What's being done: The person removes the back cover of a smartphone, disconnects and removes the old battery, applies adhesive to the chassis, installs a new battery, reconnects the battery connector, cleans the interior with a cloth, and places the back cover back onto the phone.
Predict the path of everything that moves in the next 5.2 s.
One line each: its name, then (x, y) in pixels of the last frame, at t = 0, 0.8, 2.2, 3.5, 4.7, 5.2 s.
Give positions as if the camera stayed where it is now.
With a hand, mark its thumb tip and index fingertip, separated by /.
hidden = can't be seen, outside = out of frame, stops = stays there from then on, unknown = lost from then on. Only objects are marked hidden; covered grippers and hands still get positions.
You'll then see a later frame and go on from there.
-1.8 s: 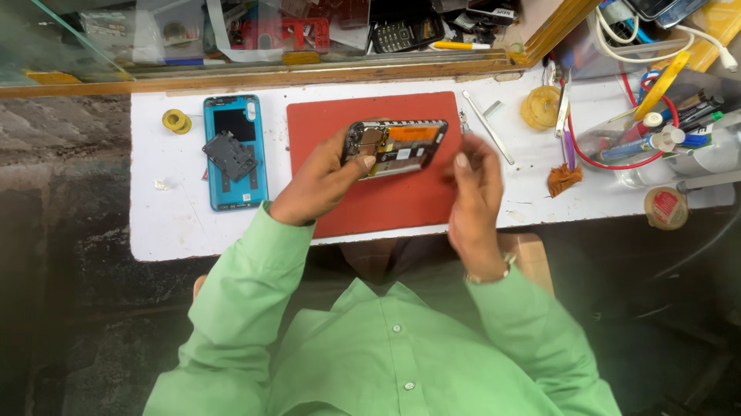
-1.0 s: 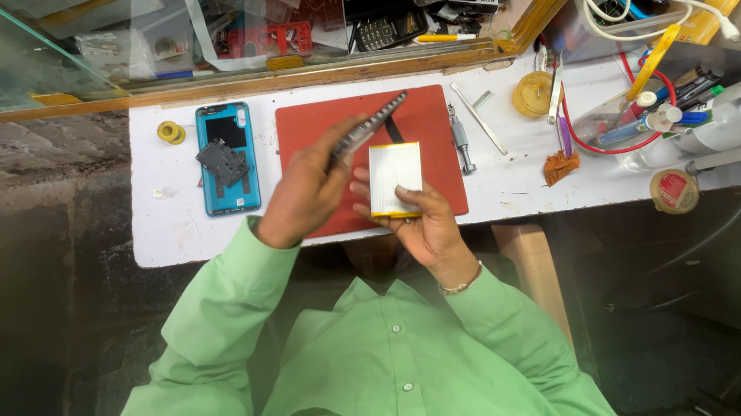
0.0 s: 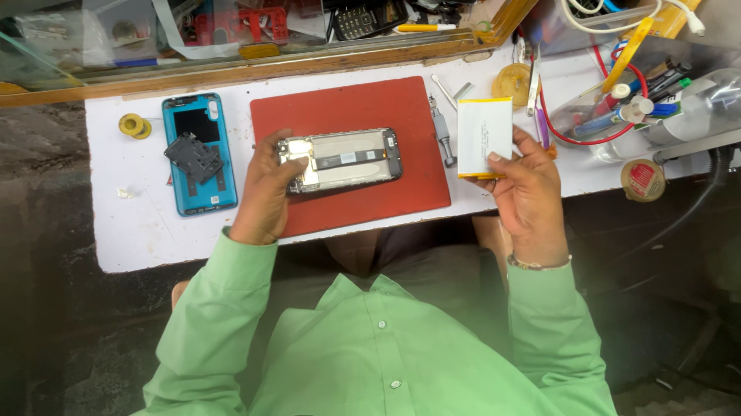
opened smartphone chassis: (339, 161) (324, 163) (303, 184) stops
white and orange phone battery: (485, 138) (397, 160) (419, 114) (353, 148) (360, 158) (351, 159)
small pale yellow sticker: hidden (387, 133) (415, 95) (355, 134) (368, 142) (396, 139)
left hand: (304, 162)/(293, 129) (322, 195)/(289, 139) (290, 203)/(271, 161) (352, 169)/(355, 156) (361, 180)/(362, 171) (349, 171)/(352, 154)
right hand: (494, 158)/(495, 128) (406, 163)/(413, 165) (435, 131)/(439, 103) (353, 151)/(358, 141) (371, 146)/(378, 144) (405, 141)/(405, 140)

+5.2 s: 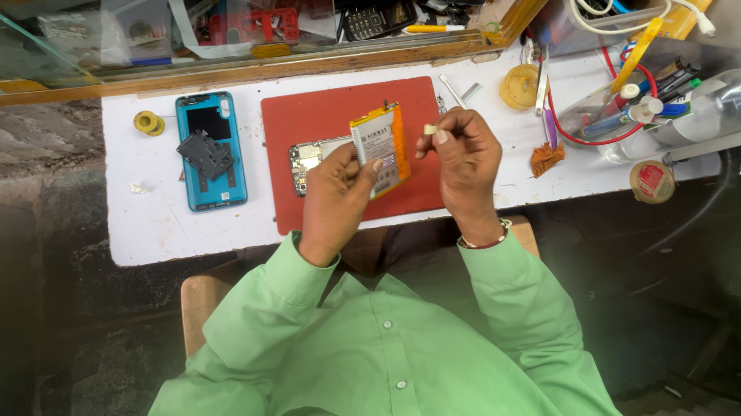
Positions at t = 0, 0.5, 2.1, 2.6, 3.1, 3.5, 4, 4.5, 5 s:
white and orange phone battery: (381, 150) (361, 151) (342, 175) (334, 174) (350, 167) (349, 171) (345, 169) (351, 166) (350, 160)
left hand: (379, 162)/(381, 146) (359, 164)/(363, 150) (341, 193)/(346, 175) (331, 193)/(336, 176) (334, 190)/(332, 171) (325, 195)/(332, 174) (327, 199)/(333, 175) (330, 198)/(310, 169) (320, 182)/(323, 172)
right hand: (439, 131)/(438, 130) (528, 142)/(521, 135) outside outside (621, 157)/(618, 159) (377, 175)/(380, 161) (396, 164)/(384, 156) (366, 161)/(352, 154) (363, 146)/(347, 149)

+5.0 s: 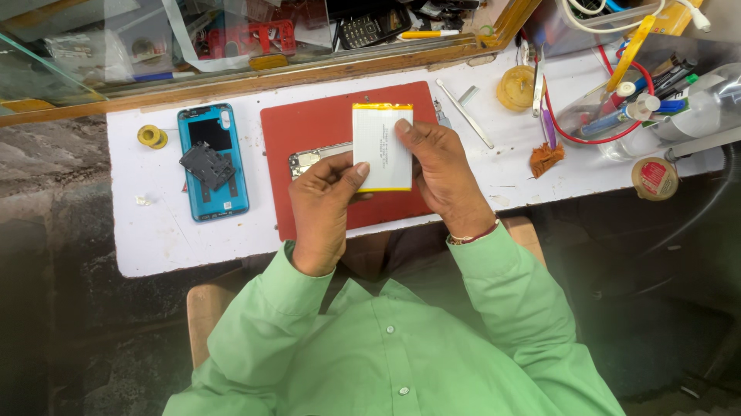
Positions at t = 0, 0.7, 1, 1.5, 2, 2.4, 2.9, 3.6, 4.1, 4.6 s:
opened smartphone chassis: (333, 162) (333, 162) (333, 162) (351, 168) (348, 169) (343, 164) stops
white and orange phone battery: (382, 148) (353, 139) (372, 145) (422, 111) (473, 104) stops
left hand: (361, 167)/(362, 157) (337, 148)/(375, 140) (358, 143)/(376, 132) (340, 187)/(318, 148) (333, 205)/(320, 150) (335, 203)/(320, 146) (333, 202)/(318, 147) (343, 182)/(330, 132) (336, 178)/(324, 131) (335, 183)/(324, 135)
right hand: (405, 126)/(387, 132) (369, 182)/(367, 162) (392, 166)/(393, 141) (437, 122)/(439, 101) (498, 106)/(499, 93) (487, 113)/(492, 102) (691, 56)/(680, 56) outside outside outside

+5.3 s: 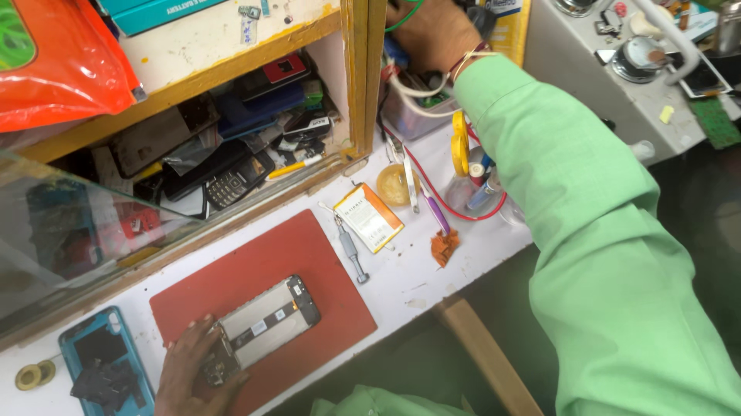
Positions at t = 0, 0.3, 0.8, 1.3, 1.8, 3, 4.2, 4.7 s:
left hand: (245, 376)/(214, 332) (247, 373)/(218, 323) (238, 368)/(213, 329) (280, 371)/(264, 343) (266, 387)/(244, 360) outside/(190, 410) outside outside
right hand: (406, 62)/(378, 14) (403, 41)/(399, 11) (399, 47)/(405, 21) (380, 83)/(362, 40) (389, 55)/(387, 50) (377, 82)/(388, 66) (387, 92)/(396, 50) (461, 111)/(474, 90)

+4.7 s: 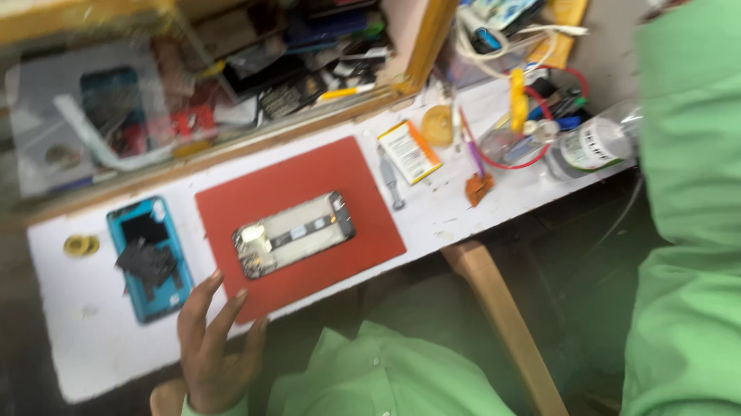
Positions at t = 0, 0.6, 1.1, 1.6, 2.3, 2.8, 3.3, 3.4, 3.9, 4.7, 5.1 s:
white and red glue tube: hidden (448, 281) (328, 309) (344, 301) (328, 291) (315, 273) (336, 265) (335, 273) (348, 257) (377, 224) (361, 216)
small white glue cap: hidden (344, 276) hidden hidden (286, 312) (269, 299) (291, 289) (286, 290) (217, 292) (72, 284) (72, 284)
left hand: (265, 319)/(242, 293) (290, 364)/(267, 311) (277, 344)/(271, 336) (286, 358)/(292, 339) (299, 323)/(271, 314) (294, 291)/(273, 285) (287, 303)/(287, 291) (285, 305)/(288, 292) (212, 292)/(214, 290) (104, 304)/(88, 294) (293, 252)/(271, 226)
right hand: (530, 25)/(545, 8) (477, 305)/(488, 282) (405, 268)/(349, 269) (394, 266)/(346, 251) (345, 289)/(331, 270) (358, 293)/(320, 243) (367, 260)/(354, 241) (386, 256)/(355, 250) (363, 264)/(357, 234) (382, 233)/(385, 206) (365, 223)/(368, 196)

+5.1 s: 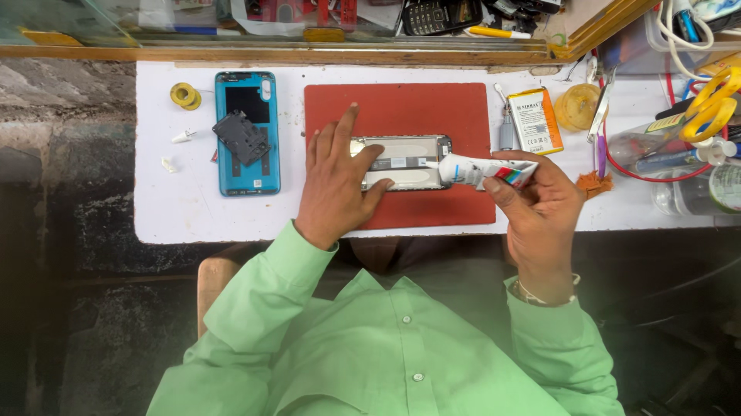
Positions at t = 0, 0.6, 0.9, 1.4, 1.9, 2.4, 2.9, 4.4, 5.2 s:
white and red glue tube: (485, 173) (428, 145) (426, 141) (419, 143) (454, 140) (457, 141) (420, 165) (438, 165) (479, 179)
left hand: (389, 184)/(379, 151) (400, 190)/(390, 179) (397, 190)/(390, 181) (397, 190)/(390, 181) (394, 193)/(392, 182) (397, 197)/(401, 182) (396, 203)/(407, 183) (411, 210)/(425, 190) (433, 230)/(423, 200)
right hand: (487, 182)/(502, 156) (427, 150)/(428, 129) (421, 145)/(421, 125) (419, 148)/(421, 130) (453, 145)/(457, 126) (455, 146)/(459, 127) (420, 170)/(422, 153) (433, 170)/(435, 149) (517, 198)/(506, 163)

